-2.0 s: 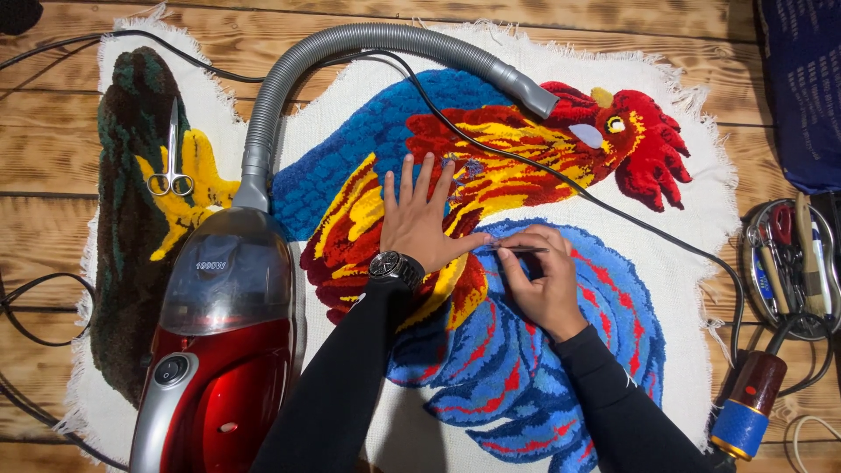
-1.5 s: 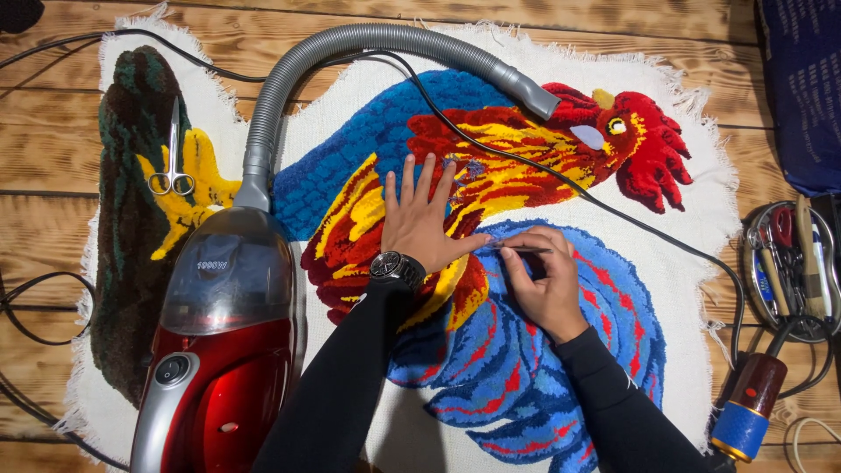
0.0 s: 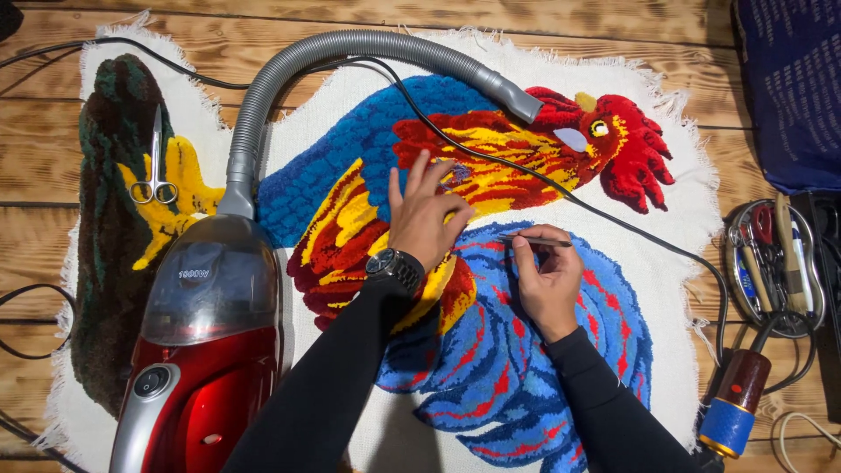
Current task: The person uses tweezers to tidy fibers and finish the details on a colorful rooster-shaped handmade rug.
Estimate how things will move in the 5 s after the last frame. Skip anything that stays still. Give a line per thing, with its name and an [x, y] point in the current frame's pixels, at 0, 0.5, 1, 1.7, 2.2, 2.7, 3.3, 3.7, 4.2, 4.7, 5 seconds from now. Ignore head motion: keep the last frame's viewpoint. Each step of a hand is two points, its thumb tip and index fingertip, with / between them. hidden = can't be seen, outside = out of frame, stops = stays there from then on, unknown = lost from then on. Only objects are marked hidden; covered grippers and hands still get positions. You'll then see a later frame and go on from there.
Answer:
metal tweezers: [537, 240] [536, 239] [529, 242] [522, 247] [510, 253] [511, 254] [517, 249] [511, 253] [511, 253] [522, 246] [511, 255]
left hand: [474, 223]/[469, 222] [463, 256]/[446, 179] [481, 244]/[445, 161] stops
right hand: [517, 241]/[525, 233] [517, 241]/[524, 234] [511, 244]/[517, 234] [503, 253]/[508, 240] [490, 258]/[492, 249] [490, 259]/[495, 249] [499, 254]/[502, 245] [492, 259]/[494, 250] [490, 259]/[493, 249] [508, 251]/[511, 243] [492, 259]/[495, 250]

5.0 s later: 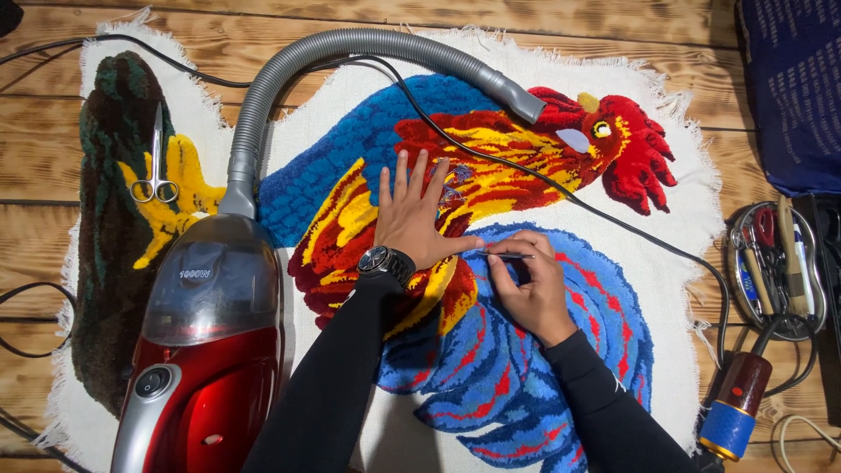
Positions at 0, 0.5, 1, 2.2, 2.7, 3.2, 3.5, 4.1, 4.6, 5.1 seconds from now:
metal tweezers: [510, 255] [522, 247] [511, 253] [510, 252] [526, 249] [529, 249] [526, 250] [542, 247] [532, 244] [534, 244]
left hand: [482, 248]/[442, 156] [482, 249]/[442, 156] [481, 248]/[442, 156] [481, 249]/[441, 156] [477, 244]/[442, 161] [477, 259]/[479, 252] [472, 231]/[467, 233] [496, 249]/[494, 239] [486, 237]/[465, 162] [463, 253]/[453, 171]
right hand: [491, 259]/[494, 250] [507, 252]/[509, 244] [494, 257]/[496, 251] [491, 258]/[495, 249] [508, 252]/[512, 245] [510, 251]/[516, 242] [506, 253]/[511, 244] [523, 246]/[531, 239] [513, 246]/[519, 237] [514, 245]/[519, 238]

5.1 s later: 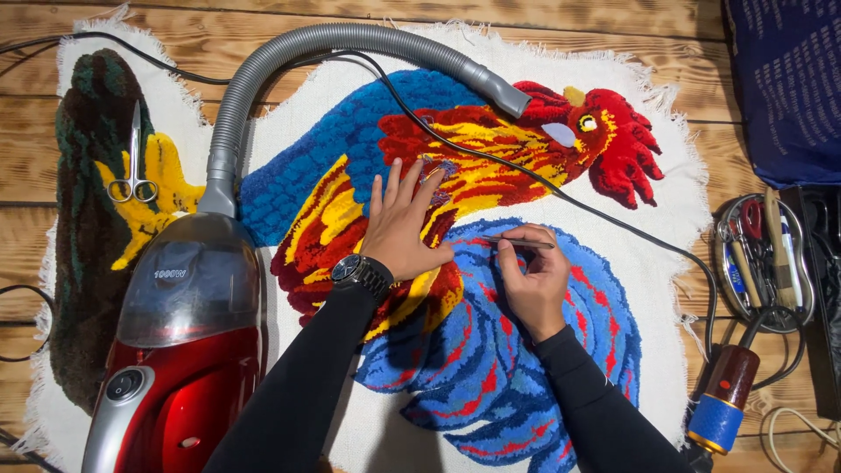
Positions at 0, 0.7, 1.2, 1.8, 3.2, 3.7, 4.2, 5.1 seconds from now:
metal tweezers: [522, 242] [515, 245] [502, 251] [502, 250] [508, 247] [504, 251] stops
left hand: [451, 252]/[440, 169] [474, 243]/[439, 157] stops
right hand: [502, 243]/[507, 236] [495, 249]/[501, 236] [486, 257]/[488, 246] [487, 256]/[488, 246] [493, 251]/[494, 244] [487, 256]/[489, 249] stops

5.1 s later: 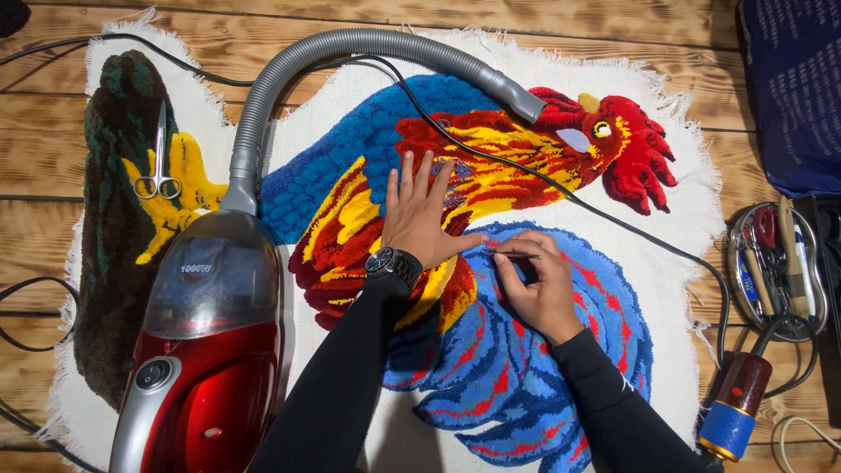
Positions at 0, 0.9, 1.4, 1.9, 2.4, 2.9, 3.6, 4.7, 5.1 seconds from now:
metal tweezers: [515, 254] [541, 247] [551, 243] [541, 243] [541, 242] [520, 253] [511, 252] [520, 246] [507, 253]
left hand: [484, 242]/[447, 158] [478, 233]/[463, 172] [489, 239]/[488, 232] [480, 246]/[477, 219] [483, 247]/[464, 171] [486, 254]/[462, 160] stops
right hand: [498, 258]/[500, 251] [520, 248]/[525, 241] [531, 244]/[538, 235] [522, 245]/[528, 236] [522, 243]/[527, 233] [501, 257]/[505, 249] [496, 260]/[499, 250] [502, 251]/[506, 241] [489, 261]/[493, 251]

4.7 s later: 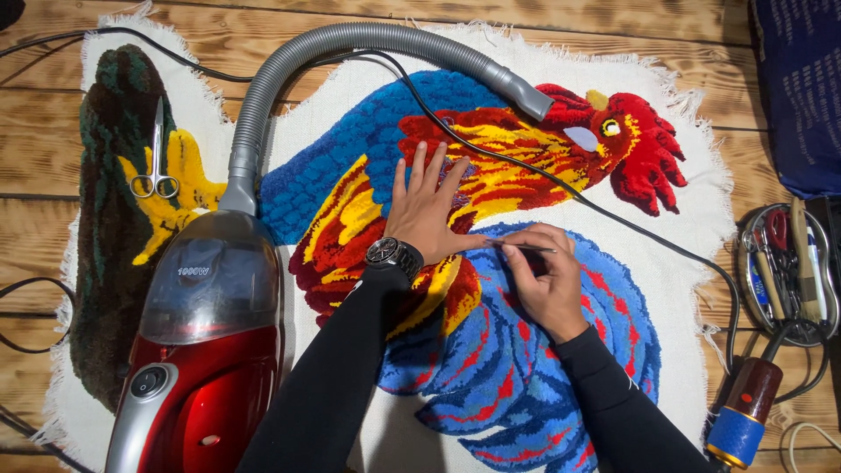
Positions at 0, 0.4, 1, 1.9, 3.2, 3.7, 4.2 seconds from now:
right hand: [506, 250]/[511, 240] [493, 261]/[497, 250] [496, 259]/[499, 249] [497, 259]/[499, 249] [492, 259]/[495, 249] [492, 260]/[495, 250] [502, 256]/[508, 248]

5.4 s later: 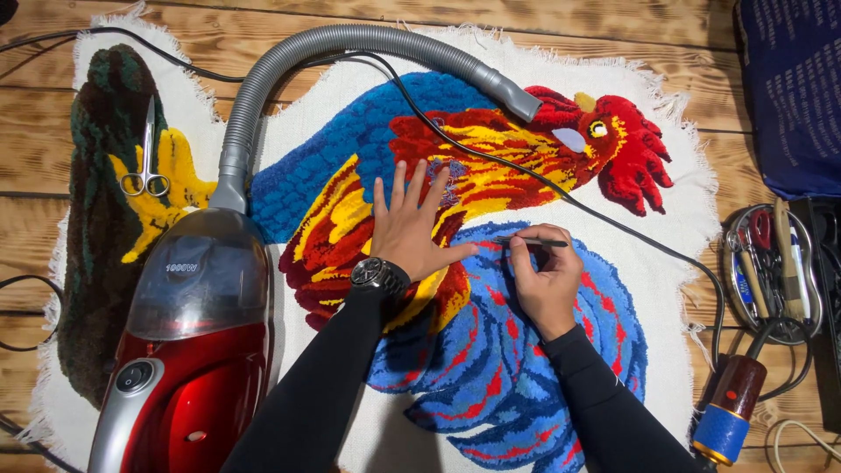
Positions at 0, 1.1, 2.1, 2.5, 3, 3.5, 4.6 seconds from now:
metal tweezers: [534, 242] [503, 253] [507, 252] [500, 254] [511, 249] [498, 254] [507, 253]
right hand: [515, 240]/[520, 236] [486, 260]/[488, 250] [489, 257]/[490, 248] [483, 262]/[485, 251] [493, 254]/[498, 244] [482, 262]/[484, 251] [488, 259]/[489, 248]

